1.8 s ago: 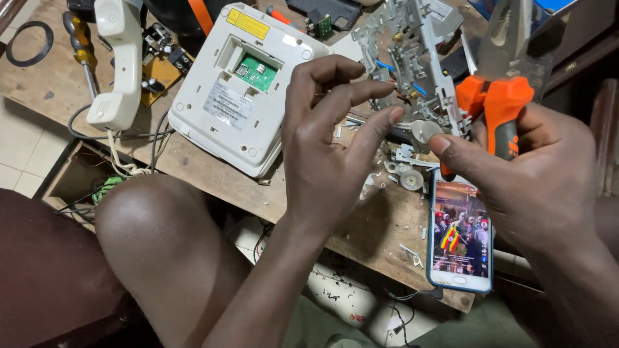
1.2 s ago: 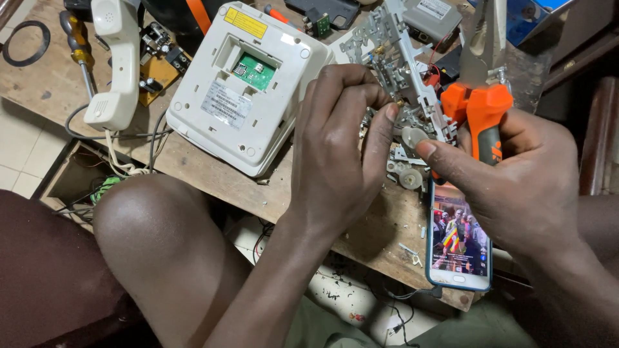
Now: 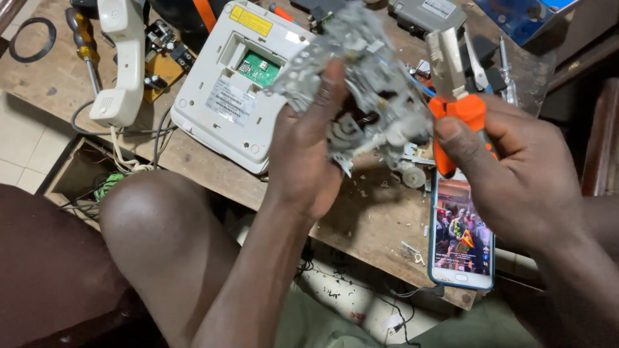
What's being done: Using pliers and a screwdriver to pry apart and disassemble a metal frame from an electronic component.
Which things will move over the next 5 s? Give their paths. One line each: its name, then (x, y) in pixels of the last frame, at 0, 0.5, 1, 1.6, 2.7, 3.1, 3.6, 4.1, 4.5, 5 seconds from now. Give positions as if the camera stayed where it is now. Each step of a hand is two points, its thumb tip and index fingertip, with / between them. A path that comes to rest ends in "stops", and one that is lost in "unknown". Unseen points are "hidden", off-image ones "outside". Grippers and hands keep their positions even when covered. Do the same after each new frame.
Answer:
gray metal mechanism frame: (353, 85) (323, 66) (331, 70) (329, 72) (317, 64) (251, 57) (291, 64) (327, 67) (334, 72) (333, 74)
orange-handled pliers: (458, 110) (400, 165) (407, 163) (391, 161) (390, 162) (375, 181) (389, 165) (385, 169) (393, 164) (391, 167)
left hand: (334, 76)/(361, 89) (343, 79)/(344, 67) (364, 92)/(352, 69) (350, 84)/(338, 62) (336, 73)/(327, 61) (254, 47)/(255, 46) (306, 59)/(302, 53) (339, 71)/(344, 89) (341, 82)/(349, 70) (315, 74)/(349, 71)
right hand: (445, 130)/(448, 162) (421, 167)/(381, 198) (436, 149)/(409, 195) (398, 161)/(383, 207) (416, 157)/(391, 194) (390, 183)/(362, 219) (410, 152)/(375, 195) (411, 156)/(365, 213) (430, 155)/(442, 199) (400, 172)/(381, 202)

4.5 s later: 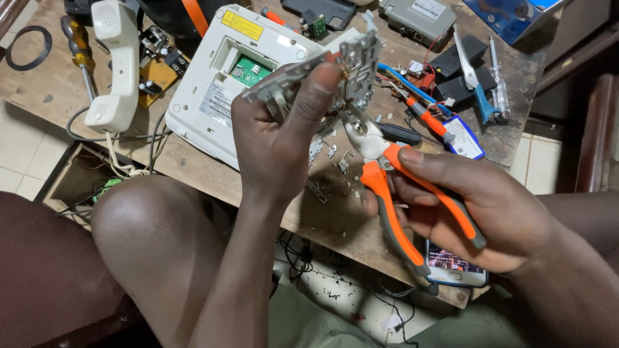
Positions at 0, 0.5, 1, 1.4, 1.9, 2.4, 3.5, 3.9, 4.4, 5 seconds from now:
gray metal mechanism frame: (321, 73) (320, 75) (297, 83) (301, 92) (312, 90) (311, 90) (302, 105) (312, 101) (328, 66) (321, 73)
orange-handled pliers: (384, 163) (382, 166) (379, 169) (396, 141) (419, 126) (412, 113) (385, 147) (397, 141) (394, 144) (384, 147)
left hand: (327, 84)/(337, 72) (300, 76)/(336, 72) (259, 61)/(308, 70) (268, 69)/(296, 64) (305, 93)/(307, 82) (315, 91)/(327, 90) (308, 83)/(306, 107) (321, 84)/(317, 114) (338, 96)/(316, 36) (308, 69)/(329, 78)
right hand: (420, 154)/(433, 197) (392, 171)/(374, 201) (372, 200)/(362, 202) (385, 182)/(390, 191) (411, 159)/(435, 176) (429, 127)/(443, 141) (399, 165)/(407, 157) (417, 161)/(422, 160) (398, 176)/(393, 160) (390, 183)/(395, 160)

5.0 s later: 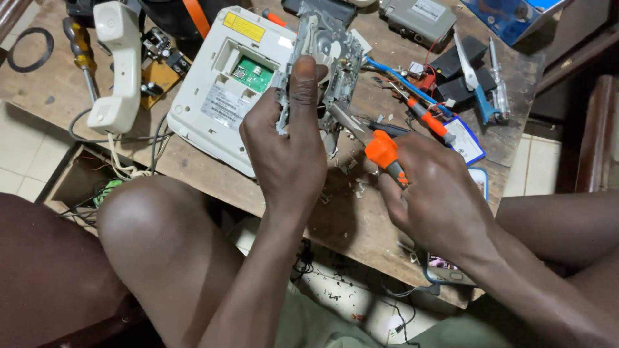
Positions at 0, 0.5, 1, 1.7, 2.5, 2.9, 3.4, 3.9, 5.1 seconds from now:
gray metal mechanism frame: (319, 75) (324, 76) (331, 79) (323, 68) (337, 68) (335, 68) (339, 75) (347, 73) (338, 85)
orange-handled pliers: (381, 148) (384, 146) (387, 150) (394, 153) (391, 149) (389, 149) (387, 154) stops
left hand: (307, 72)/(326, 80) (310, 70)/(331, 75) (325, 76)/(334, 81) (295, 79)/(313, 115) (340, 91)/(345, 72) (330, 86)/(335, 121) (343, 91)/(335, 135) (354, 85)/(348, 93) (340, 97)/(322, 144)
right hand: (387, 183)/(392, 160) (394, 180)/(396, 157) (395, 181)/(399, 167) (393, 181)/(403, 202) (393, 179)/(411, 174) (394, 180)/(402, 172) (387, 187)/(392, 187) (394, 185)/(395, 186) (395, 185)/(382, 165)

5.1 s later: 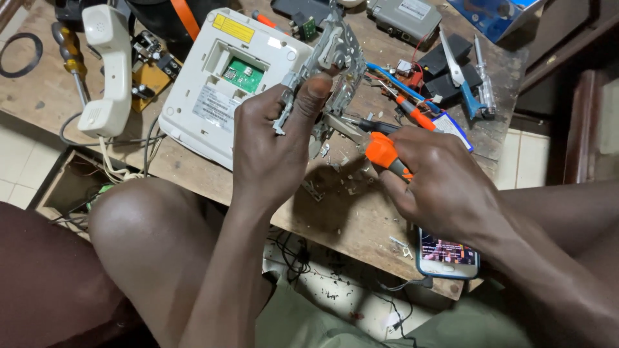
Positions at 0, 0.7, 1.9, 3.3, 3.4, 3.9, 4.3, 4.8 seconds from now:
gray metal mechanism frame: (324, 75) (321, 77) (326, 75) (329, 67) (327, 62) (337, 36) (344, 37) (339, 53)
orange-handled pliers: (380, 150) (383, 145) (383, 151) (391, 146) (390, 144) (388, 140) (390, 137) (389, 145)
left hand: (325, 87)/(312, 136) (295, 67)/(308, 87) (332, 86)/(324, 128) (279, 66)/(325, 64) (280, 68)/(324, 62) (312, 81)/(330, 45) (321, 92)/(333, 42) (345, 100)/(325, 64)
right hand: (386, 177)/(374, 158) (391, 171)/(388, 159) (378, 175)/(393, 186) (411, 154)/(374, 173) (415, 149)/(374, 175) (426, 139)/(415, 170) (425, 131)/(456, 182) (413, 153)/(385, 177)

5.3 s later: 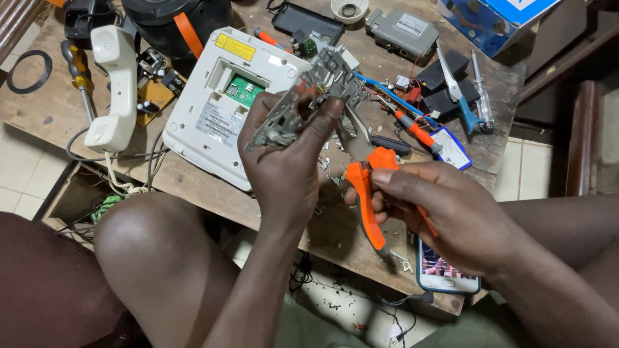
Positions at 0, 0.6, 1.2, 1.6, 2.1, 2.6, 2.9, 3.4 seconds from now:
gray metal mechanism frame: (311, 97) (315, 104) (334, 96) (326, 101) (325, 106) (304, 96) (327, 89) (292, 112)
orange-handled pliers: (369, 166) (371, 168) (394, 154) (389, 157) (382, 166) (364, 161) (372, 168) (360, 181)
left hand: (334, 112)/(310, 105) (315, 113)/(315, 118) (334, 114)/(307, 82) (345, 121)/(330, 97) (338, 119)/(308, 97) (278, 85)/(268, 81) (342, 111)/(314, 74) (248, 95)/(246, 87)
right hand: (386, 175)/(361, 195) (380, 175)/(356, 192) (383, 174)/(402, 209) (382, 187)/(404, 156) (385, 198)/(367, 180) (359, 187)/(362, 173) (375, 198)/(366, 187) (360, 205)/(358, 179)

